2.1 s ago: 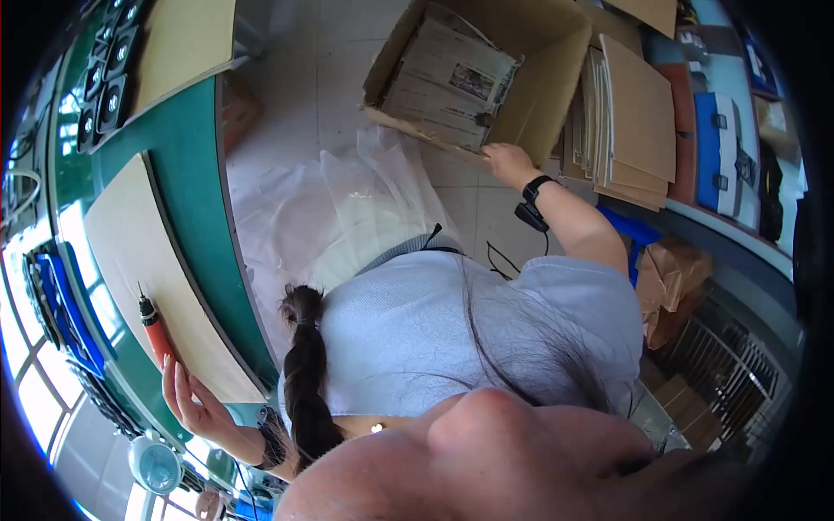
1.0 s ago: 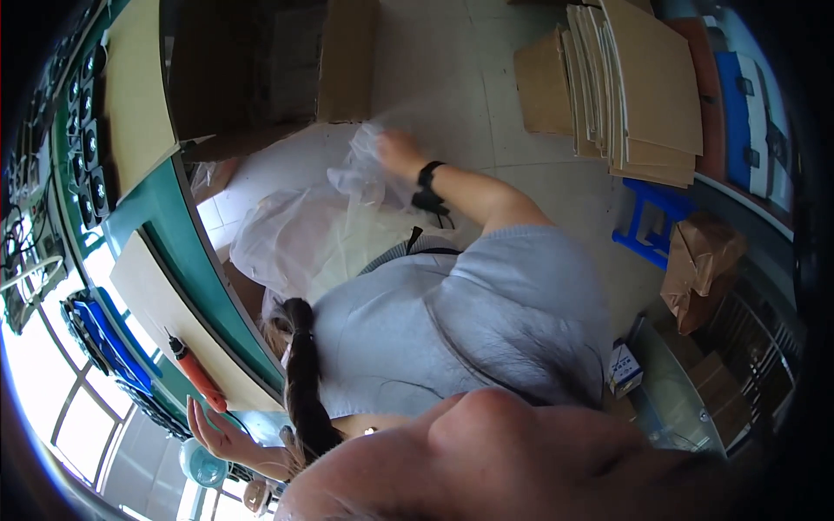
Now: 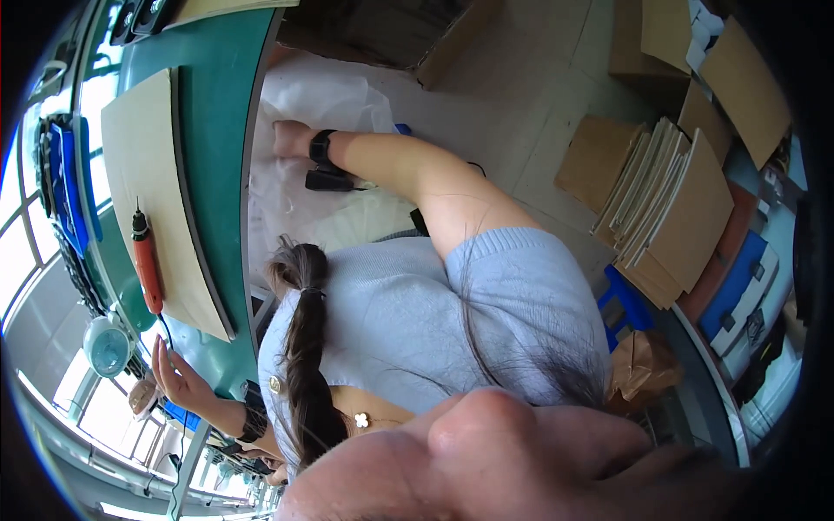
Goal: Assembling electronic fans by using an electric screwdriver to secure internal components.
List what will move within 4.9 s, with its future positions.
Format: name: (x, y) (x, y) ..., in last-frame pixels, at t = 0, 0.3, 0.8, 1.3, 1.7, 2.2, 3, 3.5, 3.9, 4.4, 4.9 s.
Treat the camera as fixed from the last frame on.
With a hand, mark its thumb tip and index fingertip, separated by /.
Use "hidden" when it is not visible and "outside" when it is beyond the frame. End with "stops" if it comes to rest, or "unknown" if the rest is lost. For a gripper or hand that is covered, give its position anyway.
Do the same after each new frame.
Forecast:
translucent white plastic bag: (313, 163) (300, 164) (290, 312) (249, 331) stops
red electric screwdriver: (146, 263) (146, 263) (146, 263) (146, 263) (149, 269) (120, 260) (98, 331) (102, 336) (105, 340) (103, 319) (104, 327)
black square fan unit with white wire: hidden hidden (207, 424) (222, 394) (226, 388) (201, 362) (175, 322) stops
left hand: (171, 353)/(159, 340) (188, 364)/(176, 353) (243, 405)/(233, 402) (215, 389)/(216, 400) (227, 380)/(224, 391) (212, 349)/(194, 357) (211, 292)/(179, 294) unknown
right hand: (271, 152)/(272, 137) (261, 228)/(257, 217) (368, 341)/(359, 339) (311, 243)/(310, 239) (147, 259)/(130, 263) (128, 275)/(131, 254) (114, 342)/(106, 328) (116, 344)/(108, 330) (130, 349)/(117, 340) (124, 330)/(114, 322) (121, 330)/(113, 326)

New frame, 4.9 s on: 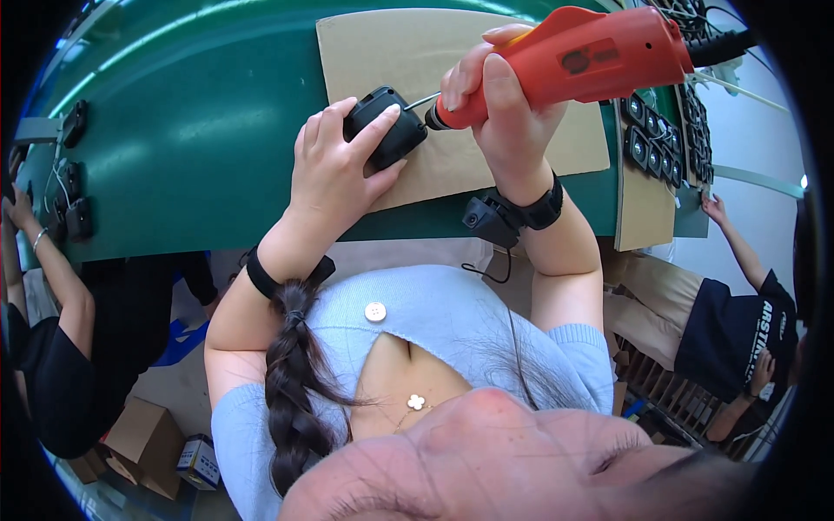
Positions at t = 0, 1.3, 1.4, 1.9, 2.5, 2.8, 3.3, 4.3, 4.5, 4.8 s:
red electric screwdriver: (554, 68) (572, 120) (547, 113) (516, 98) (485, 84) (544, 45) (488, 37) outside (475, 24) (468, 54)
black square fan unit with white wire: (384, 128) (383, 127) (377, 131) (375, 131) (388, 129) (404, 132) (397, 133) (420, 130) (379, 109) (395, 87)
left hand: (392, 161)/(396, 111) (396, 155)/(397, 107) (397, 160)/(396, 108) (398, 163)/(396, 109) (405, 156)/(405, 107) (415, 156)/(419, 107) (415, 159)/(417, 111) (414, 155)/(408, 113) (362, 129)/(352, 76) (366, 122)/(351, 20)
right hand: (495, 65)/(495, 36) (488, 95)/(489, 58) (477, 115)/(472, 73) (432, 111)/(429, 73) (402, 120)/(403, 92) (471, 46)/(473, 15) (401, 50)/(405, 24) (429, 12)/outside (471, 39)/(496, 25) (475, 60)/(496, 27)

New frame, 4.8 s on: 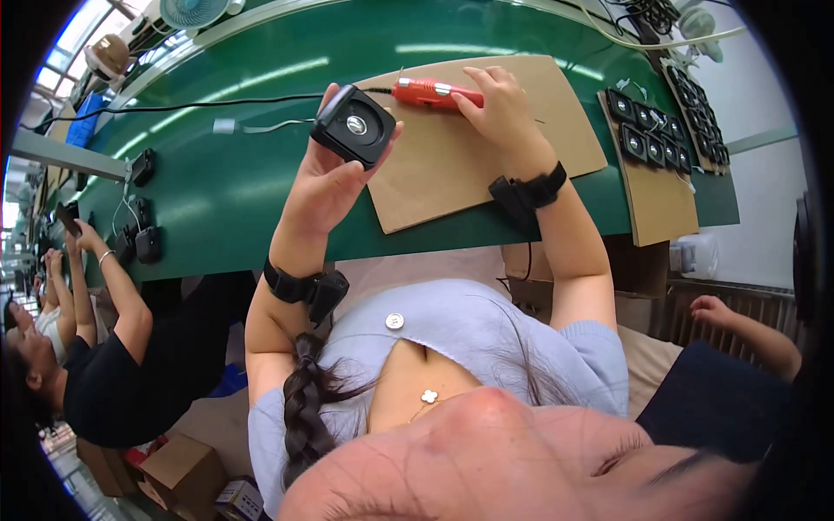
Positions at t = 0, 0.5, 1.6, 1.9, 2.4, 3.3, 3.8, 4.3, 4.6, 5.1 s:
red electric screwdriver: (450, 96) (449, 106) (449, 106) (449, 106) (447, 110) (439, 66) (475, 39) (457, 47) (455, 56) (474, 62)
black square fan unit with white wire: (354, 128) (571, 125) (643, 175) stops
black square fan unit with white wire: (143, 167) (143, 167) (143, 167) (143, 167) (142, 168) (373, 174) (405, 178) stops
left hand: (354, 157)/(340, 89) (465, 189)/(465, 106) unknown
right hand: (454, 99)/(463, 66) (536, 140)/(601, 98) (626, 161)/(659, 159) (533, 141)/(540, 109) (464, 123)/(460, 92) (455, 96)/(459, 78) (434, 43)/(440, 25) (419, 64)/(420, 41) (407, 86)/(400, 60) (429, 84)/(424, 60)

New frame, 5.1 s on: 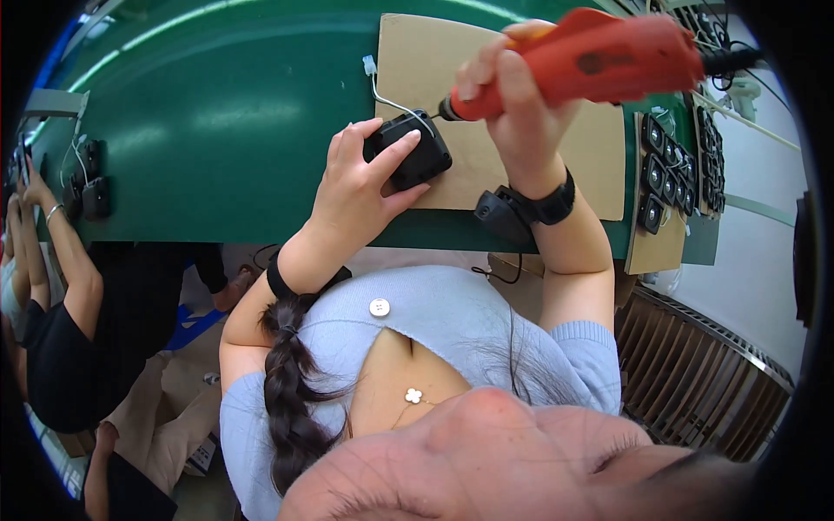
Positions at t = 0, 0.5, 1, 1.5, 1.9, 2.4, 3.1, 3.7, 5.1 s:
red electric screwdriver: (567, 68) (593, 139) (575, 126) (561, 129) (527, 99) (484, 77) (410, 35) (535, 165) (502, 106)
right hand: (494, 67)/(498, 34) (541, 116)/(549, 81) (514, 120)/(518, 84) (485, 127)/(486, 92) (484, 92)/(472, 34) (416, 85)/(415, 34) (339, 87)/(346, 81) (467, 144)/(477, 94) (444, 109)/(448, 72)

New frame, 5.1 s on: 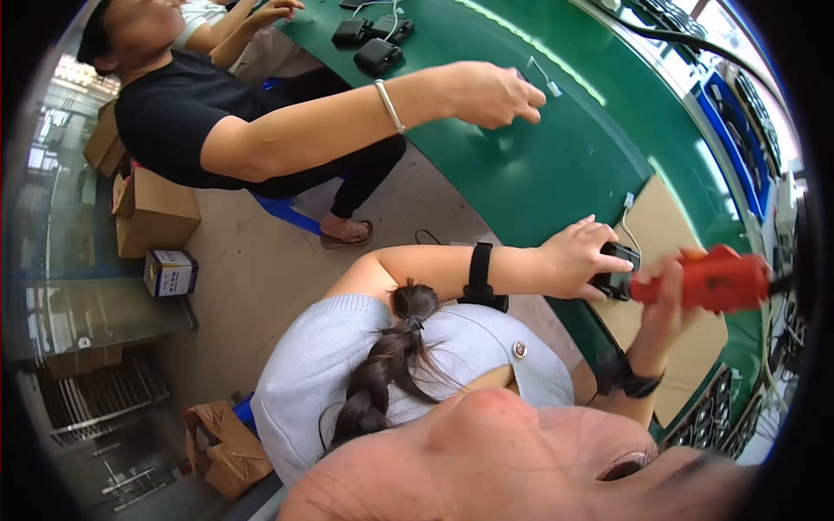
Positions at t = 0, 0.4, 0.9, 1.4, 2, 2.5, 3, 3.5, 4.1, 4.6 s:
red electric screwdriver: (697, 283) (677, 277) (662, 287) (662, 287) (662, 287) (662, 287) (662, 287) (662, 287) (662, 287) (663, 269)
black square fan unit with white wire: (615, 271) (616, 273) (660, 249) (648, 306) (730, 399) outside (668, 488) (672, 475) (683, 472) (683, 472)
left hand: (595, 298)/(618, 267) (596, 303)/(630, 263) (633, 298)/(654, 207) (623, 322)/(670, 249) (617, 260)/(628, 250) (583, 266)/(599, 260) (585, 248)/(597, 244) (589, 246)/(602, 244) (518, 125)/(511, 96) (534, 149)/(517, 95)
right hand: (675, 262)/(686, 245) (674, 285)/(692, 277) (644, 330)/(679, 295) (603, 315)/(662, 268) (735, 425)/(745, 363) outside (666, 476)/(675, 489) (663, 472)/(680, 472) (675, 357)/(699, 336) (654, 274)/(675, 263)

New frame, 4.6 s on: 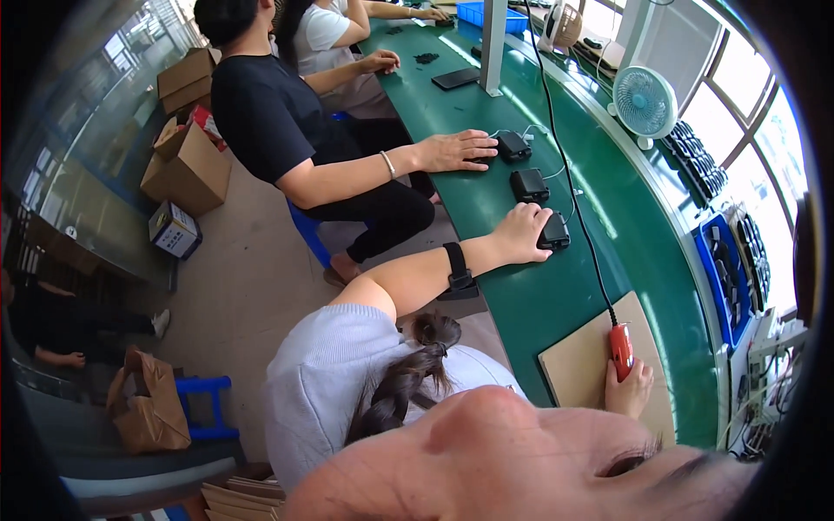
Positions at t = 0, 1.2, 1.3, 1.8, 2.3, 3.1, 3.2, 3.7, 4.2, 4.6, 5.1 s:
red electric screwdriver: (624, 365) (662, 374) (676, 373) (674, 353) (683, 363) (674, 363) (674, 363) (670, 363) (665, 363) (658, 355) (649, 347)
black square fan unit with white wire: (551, 232) (580, 359) (579, 356) (577, 356) (576, 361) (572, 361) (573, 363) stops
left hand: (547, 254)/(548, 211) (567, 380)/(595, 359) (566, 379)/(595, 359) (565, 378)/(594, 356) (563, 384)/(590, 358) (556, 382)/(587, 360) stops
right hand: (616, 365)/(634, 360) (661, 365)/(663, 362) (683, 366)/(678, 356) (695, 345)/(684, 323) (694, 349)/(692, 330) (663, 342)/(671, 333) (661, 341)/(669, 333) (651, 353)/(671, 343) (637, 339)/(648, 330) (637, 335)/(651, 321) (614, 320)/(621, 311)

